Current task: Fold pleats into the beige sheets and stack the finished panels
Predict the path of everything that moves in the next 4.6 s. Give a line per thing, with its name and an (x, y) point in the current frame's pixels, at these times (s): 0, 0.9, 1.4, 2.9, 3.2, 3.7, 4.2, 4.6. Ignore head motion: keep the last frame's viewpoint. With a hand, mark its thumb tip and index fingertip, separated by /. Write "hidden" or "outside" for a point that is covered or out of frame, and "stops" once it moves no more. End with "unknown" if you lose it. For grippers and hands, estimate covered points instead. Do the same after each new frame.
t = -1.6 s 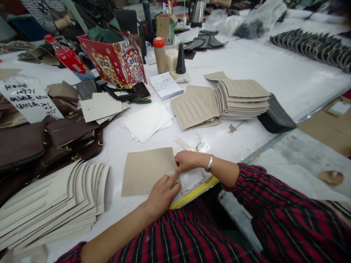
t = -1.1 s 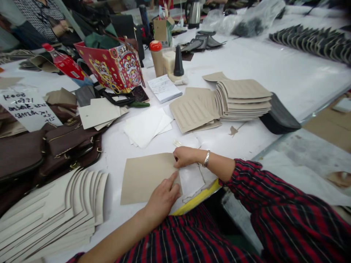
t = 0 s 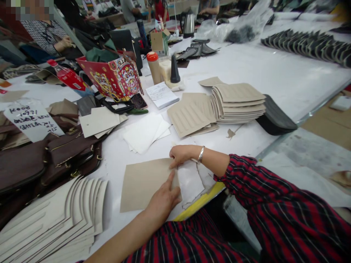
left hand: (177, 198)/(177, 197) (178, 198)/(178, 199) (178, 198)/(178, 197) (142, 222)/(153, 208) (142, 219)/(151, 207) (151, 206)/(154, 199) (148, 201)/(145, 193) (146, 191)/(142, 186)
right hand: (173, 167)/(175, 164) (176, 172)/(170, 163) (174, 160)/(169, 155) (165, 217)/(156, 208) (167, 216)/(158, 206) (161, 204)/(153, 197) (160, 197)/(159, 188) (156, 192)/(157, 184)

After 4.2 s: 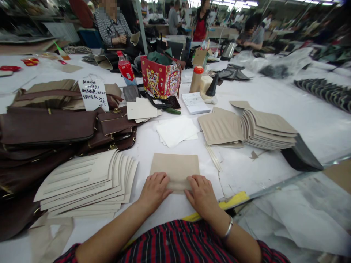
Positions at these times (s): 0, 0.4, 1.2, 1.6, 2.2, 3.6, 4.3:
beige rectangular sheet: (175, 172) (175, 173) (176, 173) (176, 173) (178, 175) (175, 185) (175, 183)
flat cream creasing tool: (214, 159) (214, 159) (214, 159) (214, 159) (214, 159) (218, 160) (202, 158)
left hand: (172, 187)/(171, 180) (172, 178)/(169, 173) (171, 164)/(171, 162) (175, 165)/(173, 159) (171, 170)/(167, 156) (160, 205)/(166, 197) (173, 203)/(177, 195)
right hand: (185, 187)/(185, 179) (182, 182)/(183, 176) (184, 165)/(182, 162) (183, 162)/(181, 159) (200, 172)/(194, 162) (215, 161)/(218, 160) (196, 163)/(198, 168)

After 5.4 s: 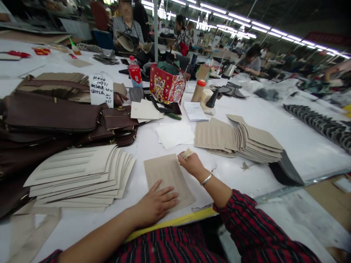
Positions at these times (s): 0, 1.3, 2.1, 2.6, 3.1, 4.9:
flat cream creasing tool: hidden (190, 192) (184, 188) (174, 178) hidden (186, 161)
left hand: (169, 212)/(181, 205) (167, 216)/(170, 189) (167, 214)/(161, 181) (156, 212)/(156, 177) (154, 214)/(153, 175) (162, 214)/(172, 197)

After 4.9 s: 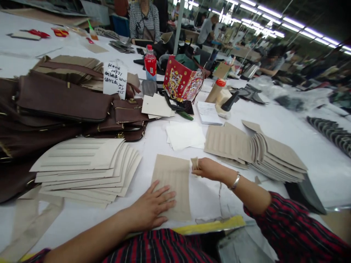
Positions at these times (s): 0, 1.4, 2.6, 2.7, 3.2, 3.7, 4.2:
beige rectangular sheet: (172, 186) (213, 167) (240, 141) stops
flat cream creasing tool: (195, 165) (234, 161) (236, 181) stops
cream ribbed panel: (78, 154) (78, 154) (80, 159) (72, 158) (169, 189) (172, 190) (172, 190)
thin white backing paper: hidden hidden hidden hidden hidden (189, 132) (193, 140)
left hand: (165, 221)/(178, 204) (199, 137)/(198, 137) (92, 175)/(96, 158) (85, 167)/(95, 157) (166, 199)/(173, 179) (177, 154)/(177, 147) (189, 141)/(189, 144)
right hand: (190, 171)/(194, 171) (234, 175)/(234, 175) (214, 179)/(215, 173) (178, 185)/(178, 174) (189, 188)/(185, 191) (182, 141)/(182, 144) (189, 147)/(189, 151)

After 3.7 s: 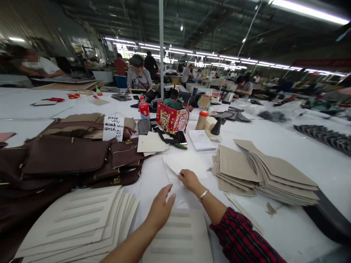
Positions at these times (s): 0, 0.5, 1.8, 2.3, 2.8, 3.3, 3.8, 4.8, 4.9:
cream ribbed panel: (178, 237) (178, 237) (178, 237) (178, 237) outside (179, 242) outside hidden hidden
beige rectangular sheet with white back: (184, 165) (185, 174) (180, 202) (254, 261) outside outside outside (184, 250) (184, 250)
thin white backing paper: (184, 165) (187, 175) hidden hidden hidden hidden hidden hidden hidden
left hand: (174, 195)/(173, 185) (185, 176)/(185, 179) (168, 180)/(167, 170) outside/(226, 224) (210, 236)/(196, 227) (190, 259)/(179, 221) outside/(200, 243) (163, 253)/(159, 234) (163, 253)/(159, 235)
right hand: (179, 176)/(179, 178) (186, 182)/(186, 188) unknown

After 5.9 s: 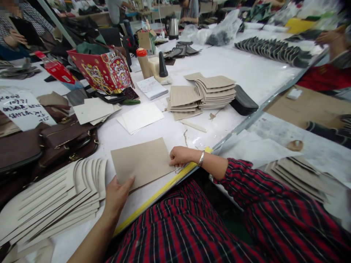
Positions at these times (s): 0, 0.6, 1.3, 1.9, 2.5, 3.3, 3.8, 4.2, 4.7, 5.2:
left hand: (134, 176)/(128, 169) (131, 182)/(129, 174) (128, 187)/(127, 178) (158, 187)/(167, 176) (171, 177)/(173, 171) (169, 167)/(170, 164) (137, 191)/(145, 178) (145, 196)/(151, 183) (148, 181)/(150, 177) (153, 178)/(149, 171)
right hand: (171, 166)/(175, 166) (171, 166)/(174, 165) (170, 167)/(175, 167) (171, 166)/(174, 166) (168, 157)/(169, 156) (162, 144)/(162, 144) (172, 171)/(161, 168) (162, 186)/(153, 182) (158, 175)/(152, 174) (154, 174)/(149, 168)

